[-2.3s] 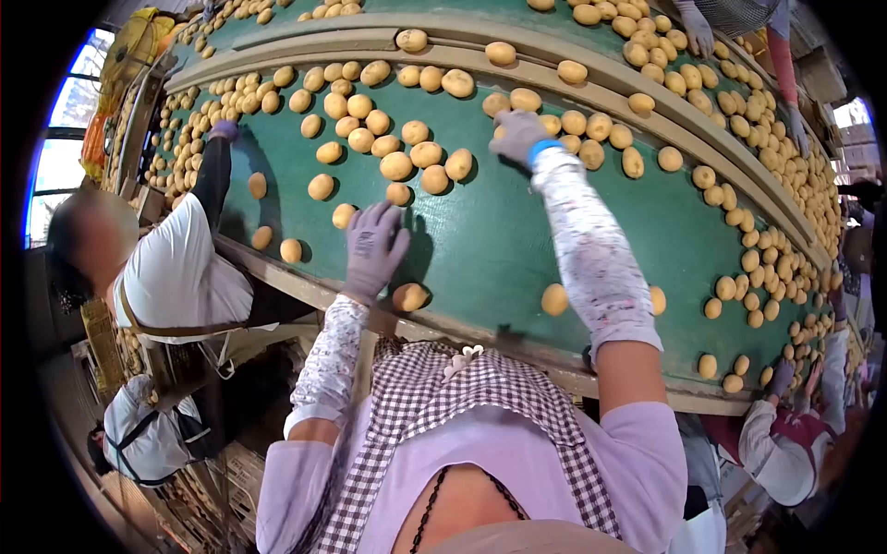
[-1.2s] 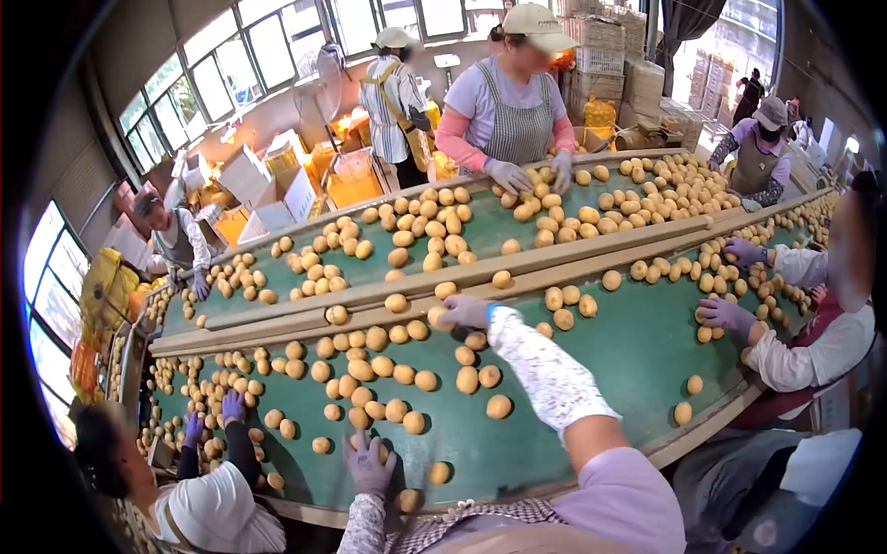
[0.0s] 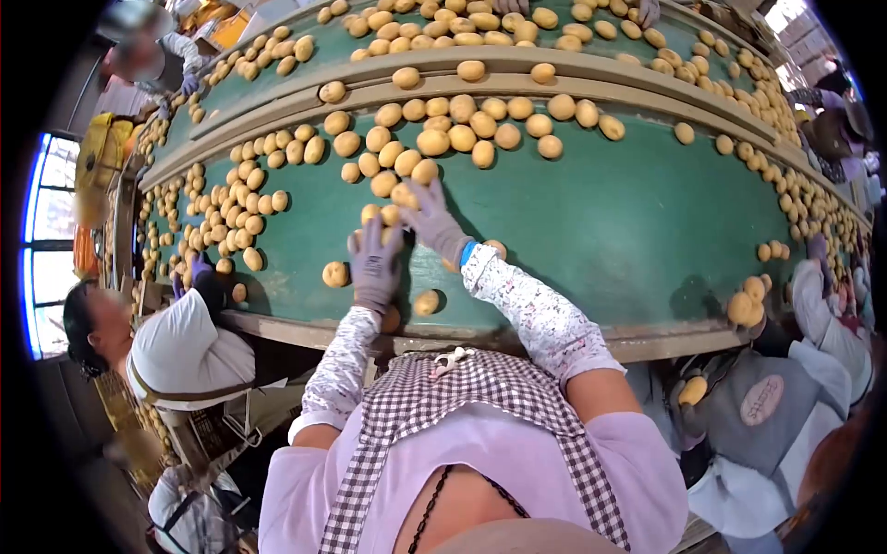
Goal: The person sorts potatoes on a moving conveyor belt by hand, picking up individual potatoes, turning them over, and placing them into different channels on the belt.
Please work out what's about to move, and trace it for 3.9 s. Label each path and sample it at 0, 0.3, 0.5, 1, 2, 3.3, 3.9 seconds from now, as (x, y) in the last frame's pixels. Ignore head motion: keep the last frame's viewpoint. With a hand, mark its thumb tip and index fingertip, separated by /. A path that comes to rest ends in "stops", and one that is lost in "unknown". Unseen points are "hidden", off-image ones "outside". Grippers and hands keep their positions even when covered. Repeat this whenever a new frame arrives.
left hand: (393, 256)/(398, 222) (286, 280)/(271, 258) (341, 265)/(327, 238) (385, 316)/(396, 296) (303, 233)/(304, 208) (210, 264)/(211, 243) (212, 270)/(215, 254)
right hand: (401, 213)/(408, 180) (467, 132)/(473, 120) (421, 191)/(425, 166) (451, 134)/(467, 100) (356, 142)/(377, 110) (287, 172)/(294, 164) (221, 206)/(228, 204)

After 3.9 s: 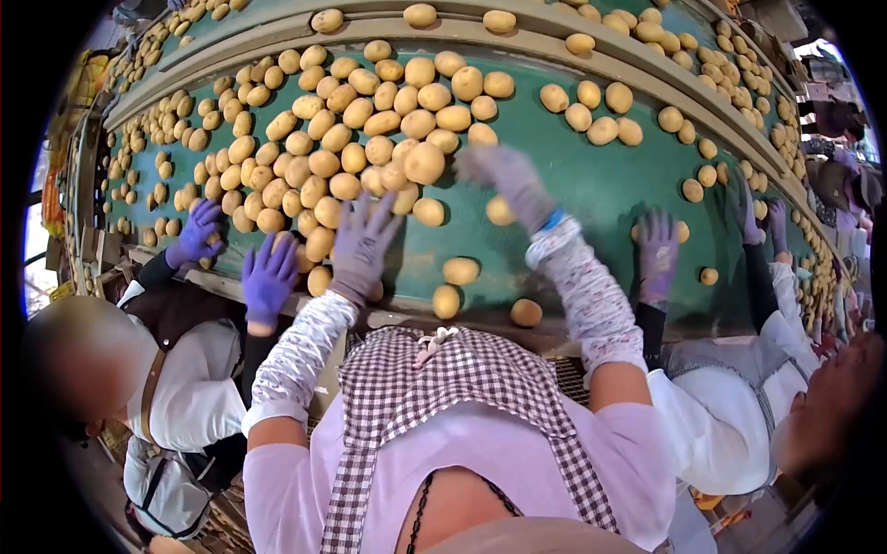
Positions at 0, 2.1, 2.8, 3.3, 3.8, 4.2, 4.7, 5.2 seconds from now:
left hand: (384, 240)/(399, 212) (298, 255)/(306, 227) (214, 194)/(217, 172) (237, 272)/(243, 258) (197, 224)/(199, 212) (152, 214)/(148, 197) (150, 205)/(152, 185) (133, 208)/(131, 195)
right hand: (497, 137)/(488, 134) (399, 180)/(410, 158) (369, 198)/(375, 162) (231, 152)/(232, 160) (214, 93)/(226, 84) (186, 137)/(192, 131) (209, 112)/(217, 99) (157, 114)/(166, 109)

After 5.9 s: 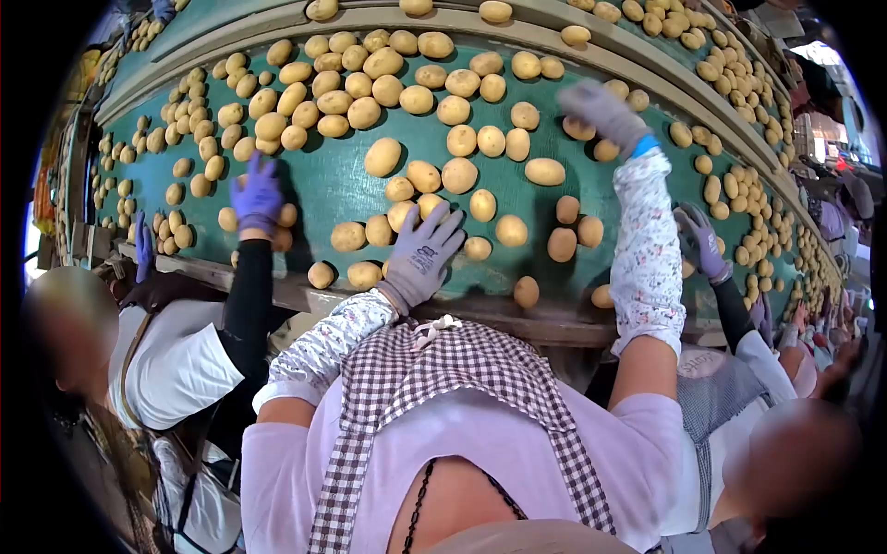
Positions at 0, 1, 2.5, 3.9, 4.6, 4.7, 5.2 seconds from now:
yellow potato: hidden hidden hidden (201, 212) (162, 239) (158, 242) (141, 207)
left hand: (444, 261)/(459, 232) (335, 267)/(347, 234) (241, 236)/(246, 214) (192, 257)/(198, 242) (167, 247)/(164, 232) (163, 246)/(160, 231) (146, 206)/(142, 198)
right hand: (567, 99)/(570, 101) (387, 144)/(407, 105) (279, 73)/(293, 63) (231, 315)/(230, 312) (269, 264)/(279, 260) (265, 265)/(276, 261) (171, 183)/(185, 173)

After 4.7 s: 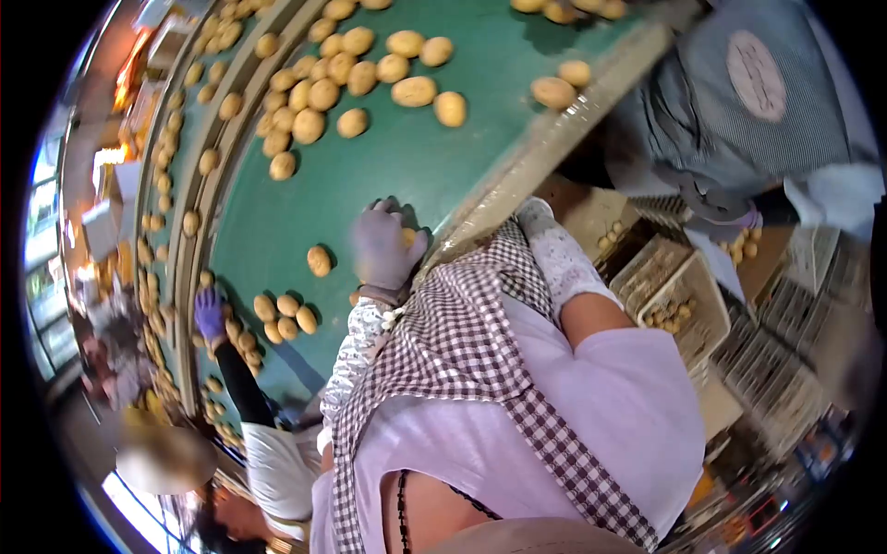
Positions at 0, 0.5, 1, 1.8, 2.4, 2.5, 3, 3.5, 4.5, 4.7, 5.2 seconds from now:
yellow potato: (407, 240) (315, 299) hidden hidden hidden hidden hidden hidden hidden hidden hidden
small yellow potato: hidden hidden hidden (247, 300) (259, 327) (267, 332) (280, 389) hidden hidden hidden hidden
left hand: (420, 234)/(400, 219) (321, 288)/(307, 289) (347, 288)/(332, 271) (284, 340)/(267, 334) (307, 382)/(302, 383) (300, 398)/(288, 396) (305, 412)/(294, 409) (296, 432)/(289, 429) (279, 435)/(265, 424) (262, 440)/(249, 433) (277, 449)/(267, 442)
right hand: (509, 204)/(509, 197) (393, 100)/(398, 89) (295, 176)/(290, 168) (253, 303)/(237, 301) (264, 333)/(252, 326) (266, 341)/(257, 327) (275, 396)/(271, 382) (287, 342)/(286, 328) (237, 420)/(234, 416) (200, 380)/(200, 374) (215, 363)/(205, 344)

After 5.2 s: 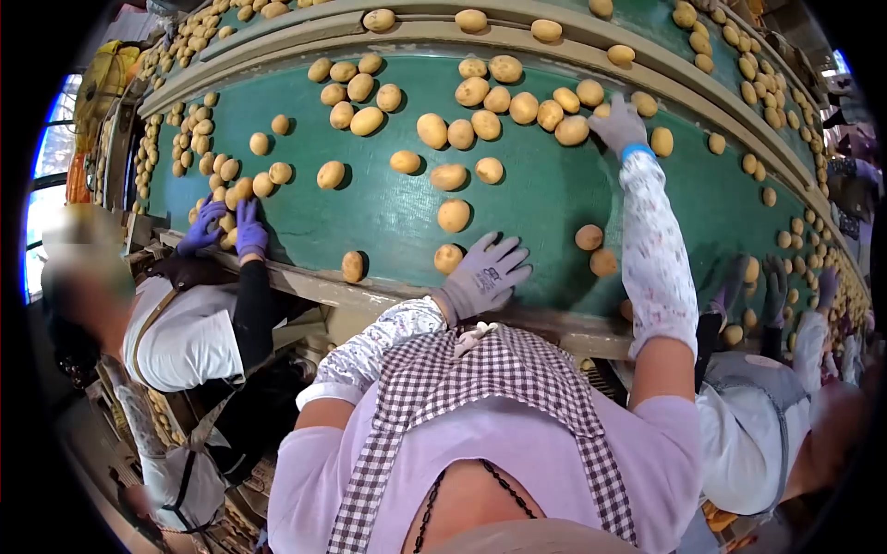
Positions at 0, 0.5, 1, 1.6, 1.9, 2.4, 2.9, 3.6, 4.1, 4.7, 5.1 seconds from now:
left hand: (509, 286)/(526, 264) (362, 217)/(350, 194) (378, 262)/(384, 229) (303, 222)/(286, 193) (310, 238)/(308, 211) (267, 231)/(249, 201) (232, 168)/(223, 152) (250, 62)/(239, 53) (215, 210)/(216, 192) (182, 198)/(176, 181) (185, 197)/(186, 180)
right hand: (587, 121)/(606, 101) (474, 98)/(481, 81) (407, 205)/(404, 184) (323, 169)/(315, 161) (329, 132)/(321, 119) (290, 179)/(286, 158) (268, 98)/(276, 83) (278, 81)/(289, 74) (251, 153)/(251, 136) (191, 185)/(192, 176) (227, 125)/(237, 110)

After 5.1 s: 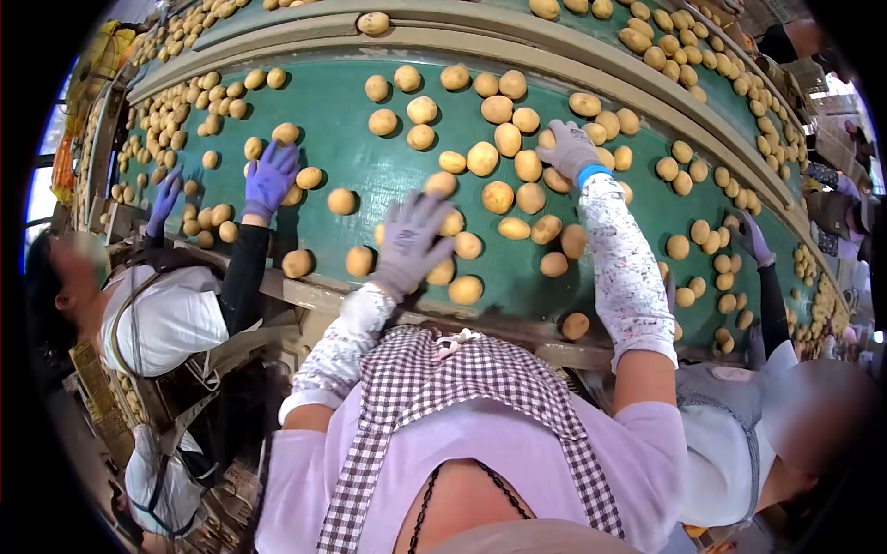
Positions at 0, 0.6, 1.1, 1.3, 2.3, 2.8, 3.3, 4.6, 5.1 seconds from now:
left hand: (447, 242)/(445, 207) (407, 275)/(416, 244) (307, 234)/(298, 200) (315, 253)/(310, 216) (258, 257)/(262, 237) (219, 187)/(217, 164) (181, 160)/(177, 148) (146, 163)/(160, 151) (157, 167)/(155, 151)
right hand: (539, 142)/(551, 124) (510, 151)/(506, 135) (425, 173)/(438, 153) (420, 110)/(429, 98) (228, 164)/(220, 155) (246, 152)/(253, 133) (228, 131)/(233, 110) (169, 158)/(182, 140) (168, 175)/(171, 159)

